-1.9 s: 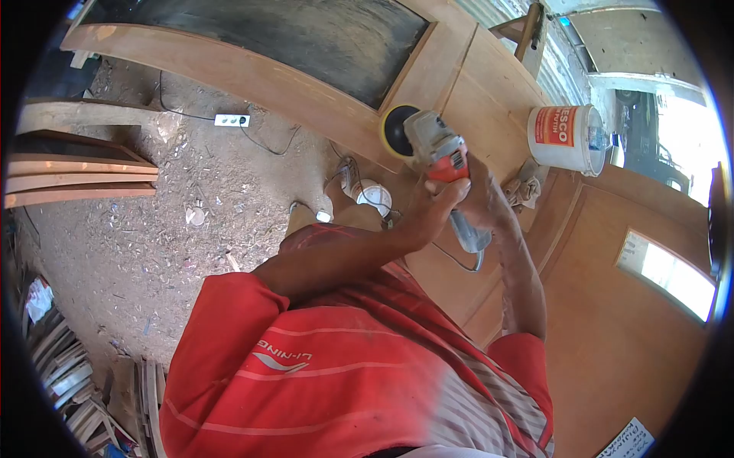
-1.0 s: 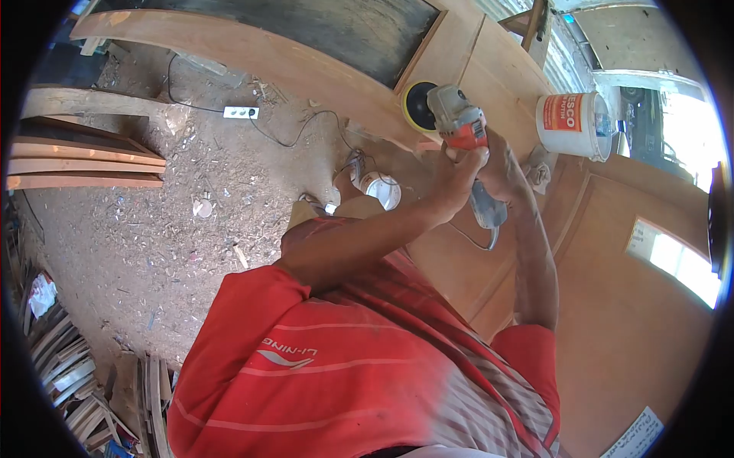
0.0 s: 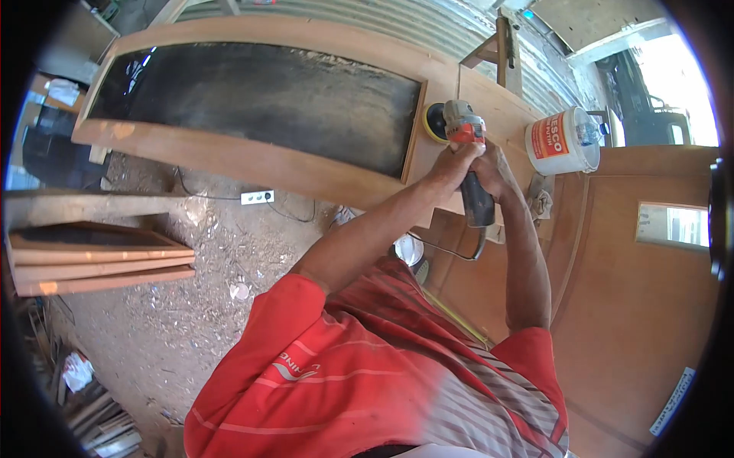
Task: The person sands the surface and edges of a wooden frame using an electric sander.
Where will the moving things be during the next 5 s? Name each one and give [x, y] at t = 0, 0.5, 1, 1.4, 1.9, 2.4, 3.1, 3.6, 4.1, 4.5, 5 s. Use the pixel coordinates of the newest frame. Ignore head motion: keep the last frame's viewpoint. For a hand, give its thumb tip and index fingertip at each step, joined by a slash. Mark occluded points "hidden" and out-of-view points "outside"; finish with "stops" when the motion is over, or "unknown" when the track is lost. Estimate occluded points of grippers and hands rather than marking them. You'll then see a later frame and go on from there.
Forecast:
red and grey electric sander: [467, 140] [453, 89] [393, 40] [423, 54] [412, 74] [424, 79] [345, 48] [387, 71] [410, 81] [279, 39] [292, 38]
left hand: [483, 145]/[484, 144] [465, 86]/[468, 96] [393, 35]/[411, 50] [426, 49]/[438, 65] [396, 68]/[413, 83] [434, 208]/[433, 202] [268, 214]/[281, 204] [261, 187]/[271, 178] [282, 206]/[291, 198] [194, 182]/[211, 174] [157, 155]/[164, 121]
right hand: [464, 153]/[465, 146] [446, 81]/[445, 94] [379, 34]/[383, 48] [412, 45]/[415, 58] [402, 54]/[411, 71] [410, 55]/[421, 74] [329, 27]/[339, 42] [373, 45]/[386, 65] [398, 55]/[406, 75] [264, 23]/[280, 42] [280, 16]/[295, 40]

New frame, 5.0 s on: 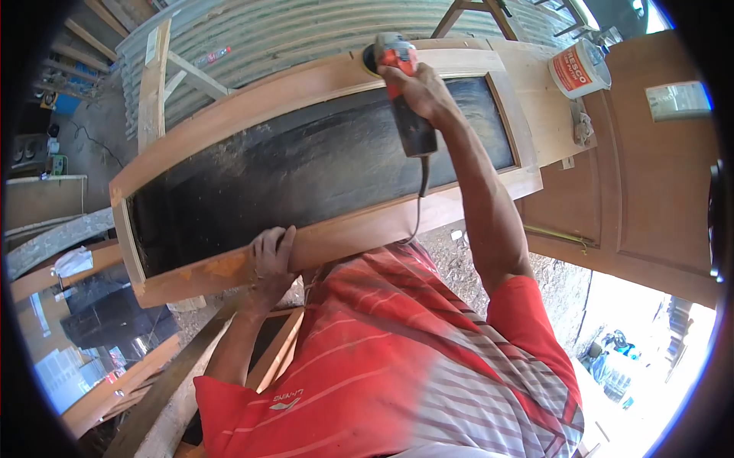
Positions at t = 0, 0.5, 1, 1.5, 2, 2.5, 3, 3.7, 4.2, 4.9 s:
red and grey electric sander: [401, 89] [473, 77] [428, 87] [354, 88] [279, 105] [452, 58] [328, 75] [199, 130] [371, 77] [165, 170]
left hand: [299, 264]/[292, 230] [331, 253]/[323, 218] [411, 168]/[390, 145] [366, 82]/[371, 82] [275, 103]/[285, 96] [468, 55]/[467, 52] [331, 69]/[337, 64] [192, 135]/[205, 122] [386, 74]/[392, 69] [161, 176]/[170, 169]
right hand: [382, 71]/[396, 88] [465, 58]/[460, 59] [414, 73]/[421, 83] [341, 95]/[356, 87] [268, 114]/[296, 99] [445, 51]/[444, 57] [321, 77]/[322, 78] [198, 144]/[219, 129] [363, 73]/[370, 81] [158, 184]/[188, 162]

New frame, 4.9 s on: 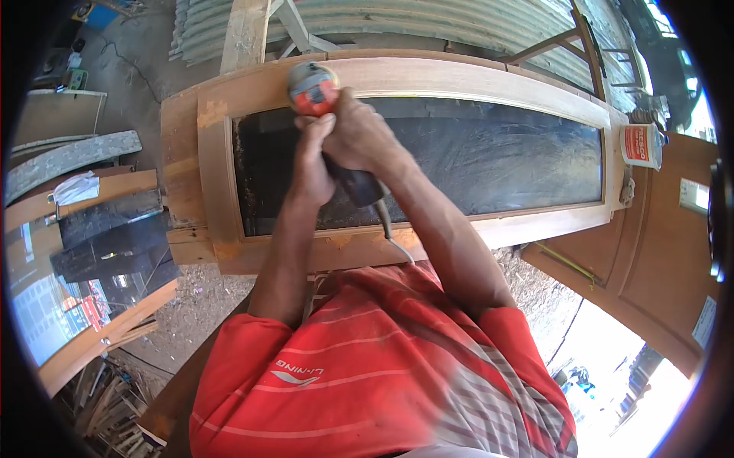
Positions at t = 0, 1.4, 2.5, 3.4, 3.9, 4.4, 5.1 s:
red and grey electric sander: [321, 109] [412, 77] [206, 112] [202, 119] [217, 112] [233, 103] [222, 99]
left hand: [323, 116]/[332, 111] [422, 82]/[429, 74] [193, 114]/[204, 97] [201, 118]/[211, 100] [215, 111]/[230, 92] [238, 100]/[247, 86] [217, 97]/[230, 85]
right hand: [305, 125]/[347, 109] [399, 78]/[412, 85] [203, 120]/[214, 104] [193, 134]/[205, 121] [208, 130]/[223, 110] [227, 119]/[239, 97] [219, 107]/[231, 90]

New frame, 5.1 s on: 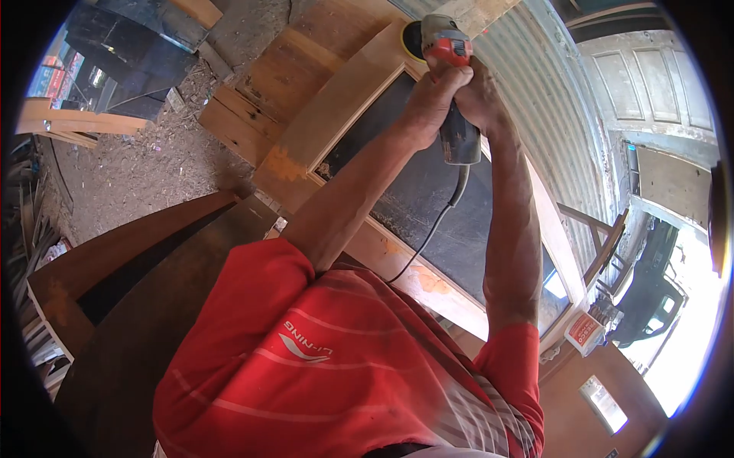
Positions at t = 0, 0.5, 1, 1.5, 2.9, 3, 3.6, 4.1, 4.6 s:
red and grey electric sander: [451, 66] [396, 83] [346, 127] [302, 184] [368, 136] [383, 119] [391, 116] [315, 177] [309, 202]
left hand: [467, 71]/[473, 71] [410, 92]/[417, 85] [358, 138]/[373, 122] [309, 199]/[329, 173] [383, 145]/[396, 123] [403, 130]/[414, 112] [412, 122]/[419, 102] [326, 192]/[340, 171] [325, 218]/[336, 192]
right hand: [439, 67]/[449, 63] [380, 92]/[402, 79] [324, 144]/[358, 121] [286, 207]/[320, 172] [344, 153]/[358, 132] [364, 131]/[375, 114] [376, 126]/[383, 108] [304, 199]/[327, 158] [302, 224]/[316, 180]

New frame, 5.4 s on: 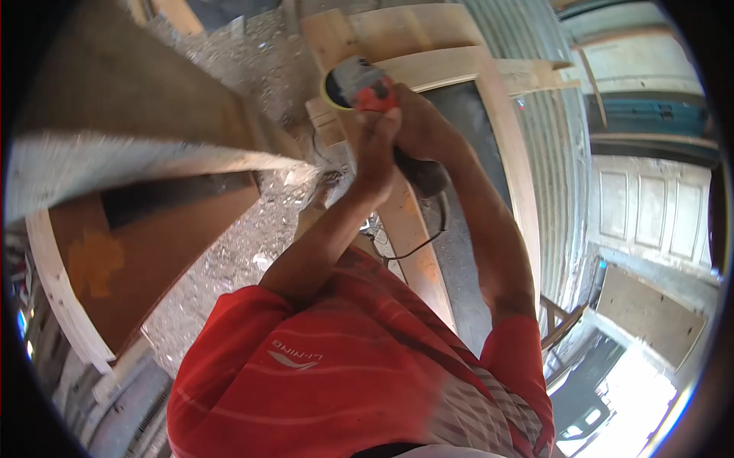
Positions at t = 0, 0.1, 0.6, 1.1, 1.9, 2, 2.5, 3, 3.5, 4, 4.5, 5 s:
red and grey electric sander: [376, 103] [370, 100] [470, 74] [520, 138] [531, 287] [526, 304] [474, 300] [426, 345] [431, 362] [440, 368] [412, 286] [424, 306]
left hand: [389, 112]/[393, 94] [380, 106]/[388, 92] [482, 78]/[484, 82] [529, 145]/[523, 149] [539, 305]/[529, 302] [533, 324]/[526, 319] [474, 330]/[480, 307] [417, 364]/[410, 364] [427, 376]/[429, 369] [436, 383]/[439, 376] [405, 297]/[411, 298] [420, 322]/[425, 318]
right hand: [367, 119]/[389, 99] [363, 111]/[388, 93] [460, 69]/[465, 80] [513, 127]/[510, 132] [532, 285]/[524, 282] [527, 303]/[521, 299] [466, 302]/[470, 301] [419, 346]/[428, 340] [426, 360]/[428, 360] [436, 366]/[437, 363] [395, 284]/[411, 290] [411, 305]/[422, 309]

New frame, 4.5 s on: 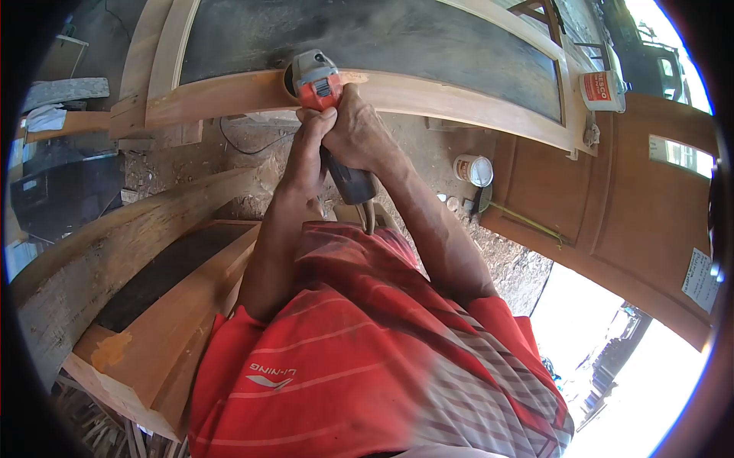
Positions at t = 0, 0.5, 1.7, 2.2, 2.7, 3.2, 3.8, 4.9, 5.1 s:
red and grey electric sander: [325, 101] [358, 97] [397, 125] [400, 122] [432, 126] [264, 106] [261, 96] [215, 121] [190, 120]
left hand: [325, 112]/[343, 107] [366, 106]/[380, 103] [410, 143]/[416, 138] [398, 135]/[412, 133] [438, 139]/[445, 139] [265, 116]/[286, 102] [264, 104]/[285, 91] [218, 129]/[237, 111] [181, 127]/[203, 106]
right hand: [305, 117]/[342, 106] [341, 109]/[374, 103] [382, 135]/[404, 123] [392, 135]/[419, 133] [419, 132]/[442, 135] [245, 127]/[285, 105] [247, 114]/[274, 94] [206, 145]/[238, 112] [189, 140]/[208, 113]

